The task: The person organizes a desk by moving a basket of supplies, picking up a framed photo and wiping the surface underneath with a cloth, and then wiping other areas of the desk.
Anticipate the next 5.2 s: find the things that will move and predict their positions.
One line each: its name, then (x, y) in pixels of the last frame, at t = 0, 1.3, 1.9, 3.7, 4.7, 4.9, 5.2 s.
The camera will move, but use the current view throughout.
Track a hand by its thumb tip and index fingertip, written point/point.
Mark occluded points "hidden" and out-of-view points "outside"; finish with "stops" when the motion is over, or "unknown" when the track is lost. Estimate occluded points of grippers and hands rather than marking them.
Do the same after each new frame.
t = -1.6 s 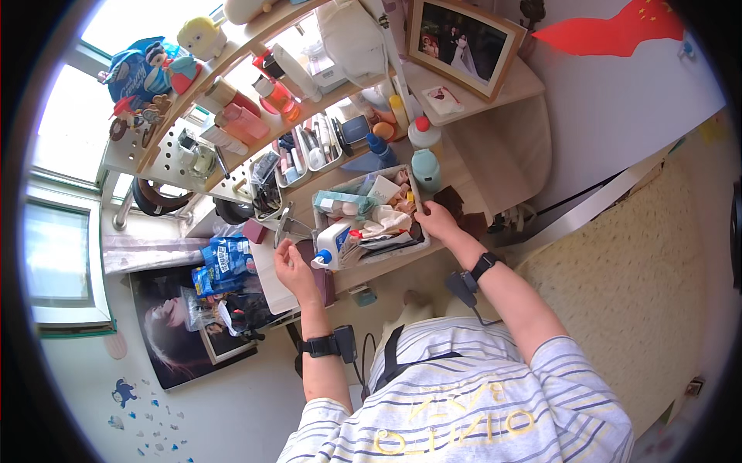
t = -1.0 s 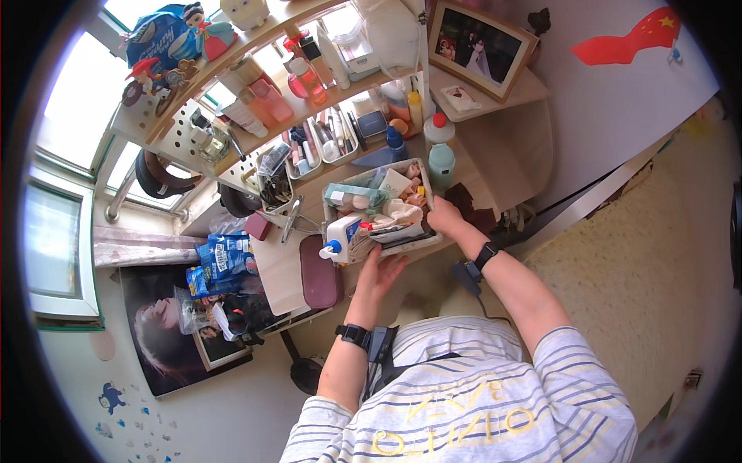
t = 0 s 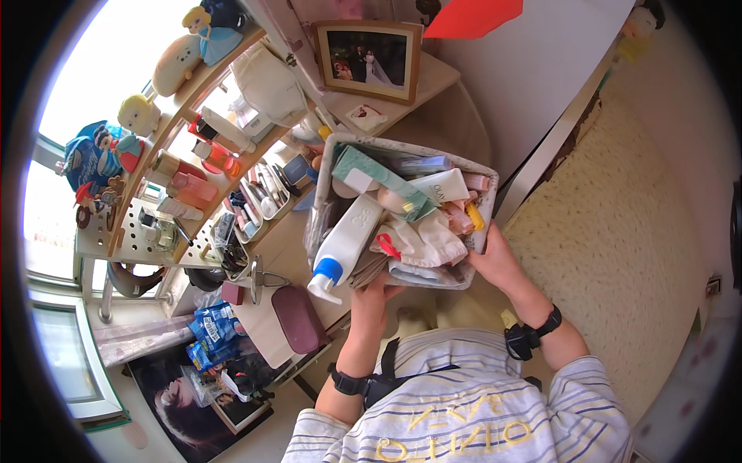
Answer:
wicker basket of toiletries: (400, 212) (436, 185) (442, 177) (449, 166) stops
brown cleaning cloth: (409, 218) (409, 218) (409, 218) (381, 249) (364, 265) (363, 269) (358, 300)
wood-framed wedding photo: (366, 60) (366, 60) (366, 60) (366, 60) (442, 93) (436, 153) (368, 242)
left hand: (384, 269)/(380, 250) (430, 227)/(424, 222) (434, 207)/(415, 191) (387, 270)/(381, 245) (359, 283)/(359, 266) (358, 287)/(357, 270) (350, 313)/(351, 298)
right hand: (463, 249)/(470, 218) (484, 228)/(484, 203) (480, 232)/(480, 212) (433, 140)/(441, 119) (489, 130)/(497, 120) (487, 184)/(493, 169) (416, 246)/(418, 231)

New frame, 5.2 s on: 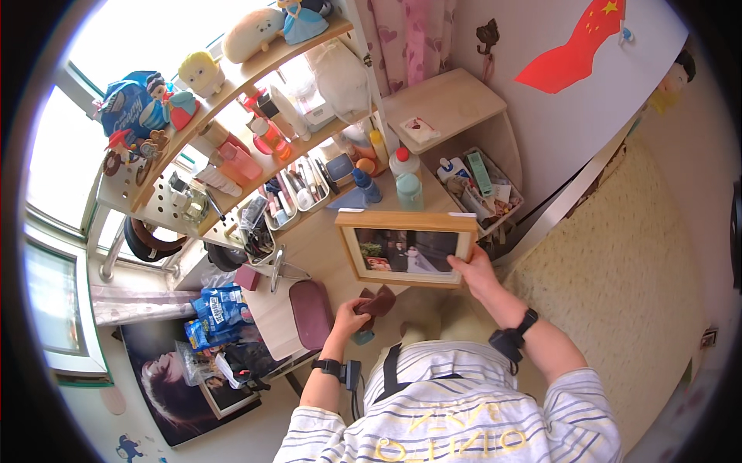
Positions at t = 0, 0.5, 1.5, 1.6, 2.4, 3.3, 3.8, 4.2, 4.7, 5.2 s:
brown cleaning cloth: (376, 304) (361, 332) (462, 162) (480, 145) (425, 94) (445, 85) (414, 93) (426, 113) (472, 98) (438, 132)
wood-framed wedding photo: (407, 248) (359, 238) (353, 237) stops
small red and white packet: (419, 130) (419, 130) (419, 130) (419, 130) (411, 140) (421, 144) (410, 133) (406, 125) (401, 114) (404, 110)
left hand: (367, 316)/(370, 302) (356, 340)/(359, 327) (457, 183)/(449, 146) (481, 167)/(466, 122) (418, 154)/(415, 137) (424, 160)/(422, 145) (413, 150)/(408, 143) (409, 140)/(402, 133) (404, 131)/(403, 118) (429, 159)/(413, 140)
right hand: (447, 259)/(450, 246) (391, 244)/(396, 229) (475, 161)/(465, 158) (472, 146)/(472, 138) (422, 123)/(416, 108) (444, 109)/(437, 97) (413, 123)/(402, 109) (444, 136)/(432, 130) (464, 125)/(461, 114) (437, 162)/(431, 151)

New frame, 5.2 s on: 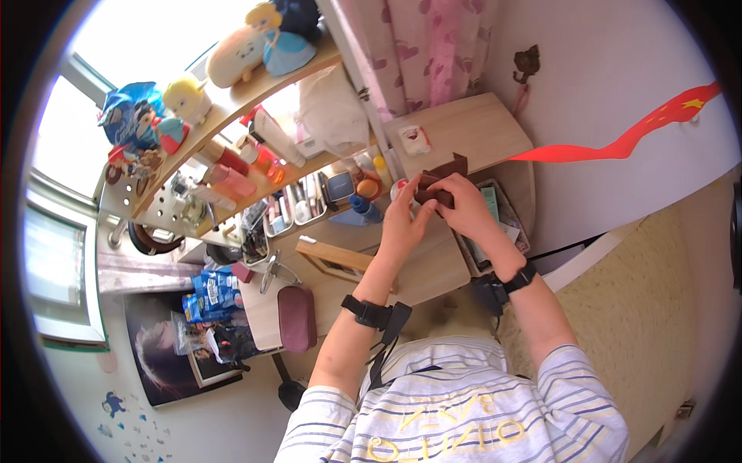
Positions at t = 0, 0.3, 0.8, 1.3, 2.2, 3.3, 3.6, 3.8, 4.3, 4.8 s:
brown cleaning cloth: (439, 182) (375, 287) (332, 305) (321, 310) (321, 310) (332, 303) (338, 281) (331, 258) (337, 246) (383, 239)
wood-framed wedding photo: (341, 263) (341, 263) (348, 263) (348, 282) (468, 114) (458, 119) stops
left hand: (428, 203)/(416, 178) (380, 272)/(378, 253) (340, 295)/(339, 290) (351, 292)/(368, 291) (384, 295)/(392, 290) (350, 318)/(335, 299) (348, 299)/(340, 280) (340, 276)/(334, 256) (345, 268)/(346, 246) (384, 266)/(389, 244)
right hand: (437, 206)/(433, 193) (396, 286)/(383, 259) (381, 278)/(384, 258) (408, 290)/(407, 261) (504, 126)/(510, 117) (525, 136)/(535, 127) (440, 252)/(445, 234) (425, 283)/(431, 261) (431, 289)/(436, 262) (422, 285)/(428, 257)

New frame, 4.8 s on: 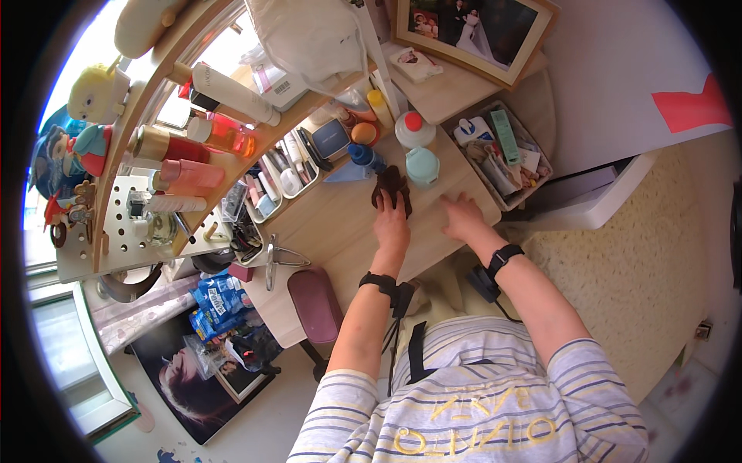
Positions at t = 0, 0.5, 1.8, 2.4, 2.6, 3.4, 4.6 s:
brown cleaning cloth: (391, 189) (395, 170) (416, 241) (319, 209) (301, 217) (352, 270) (356, 292)
maroon zip pouch: (314, 304) (314, 304) (314, 304) (314, 304) (314, 304) (314, 304) (420, 241)
left hand: (397, 219)/(397, 193) (403, 200)/(401, 172) (414, 267)/(419, 241) (331, 227)/(325, 207) (314, 227)/(305, 210) (370, 293)/(364, 271) (424, 297)/(380, 251)
right hand: (447, 232)/(445, 198) (445, 233)/(441, 194) (449, 236)/(445, 208) (432, 245)/(412, 213) (432, 246)/(411, 213) (434, 236)/(411, 208) (451, 270)/(436, 241)

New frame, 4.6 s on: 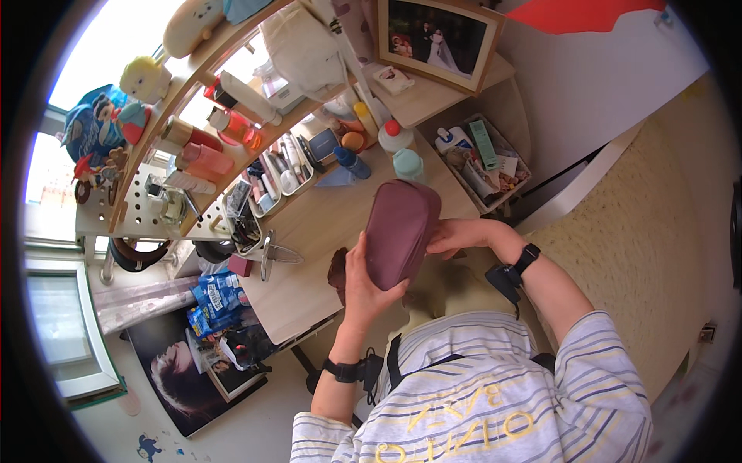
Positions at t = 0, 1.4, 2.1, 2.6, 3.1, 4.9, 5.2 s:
brown cleaning cloth: (339, 272) (343, 266) (308, 227) (306, 224) (295, 227) (322, 270) (340, 257)
maroon zip pouch: (400, 231) (505, 162) stops
left hand: (402, 281)/(361, 235) (352, 292)/(346, 269) (315, 226)/(305, 223) (296, 224)/(298, 221) (310, 228)/(293, 217) (306, 273)/(315, 262) (314, 259)/(319, 249)
right hand: (428, 257)/(417, 236) (432, 233)/(424, 218) (397, 247)/(396, 232) (366, 232)/(378, 224) (362, 199)/(363, 206) (340, 247)/(340, 249) (359, 235)/(362, 233)

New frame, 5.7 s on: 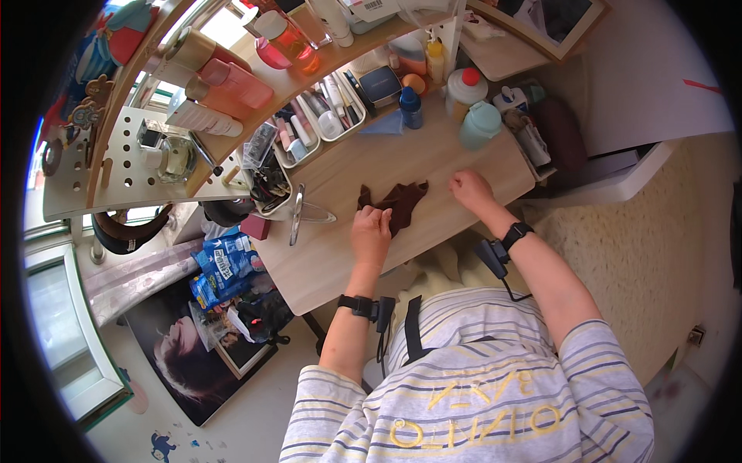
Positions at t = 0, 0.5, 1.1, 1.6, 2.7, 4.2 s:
brown cleaning cloth: (393, 205) (391, 200) (391, 201) (361, 196) (401, 207) (354, 195)
left hand: (389, 212)/(384, 216) (395, 212)/(390, 204) (388, 215)/(384, 201) (359, 200)/(351, 188) (398, 234)/(400, 208) (359, 219)/(354, 196)
right hand: (450, 182)/(454, 186) (451, 193)/(451, 192) (451, 195)/(451, 194) stops

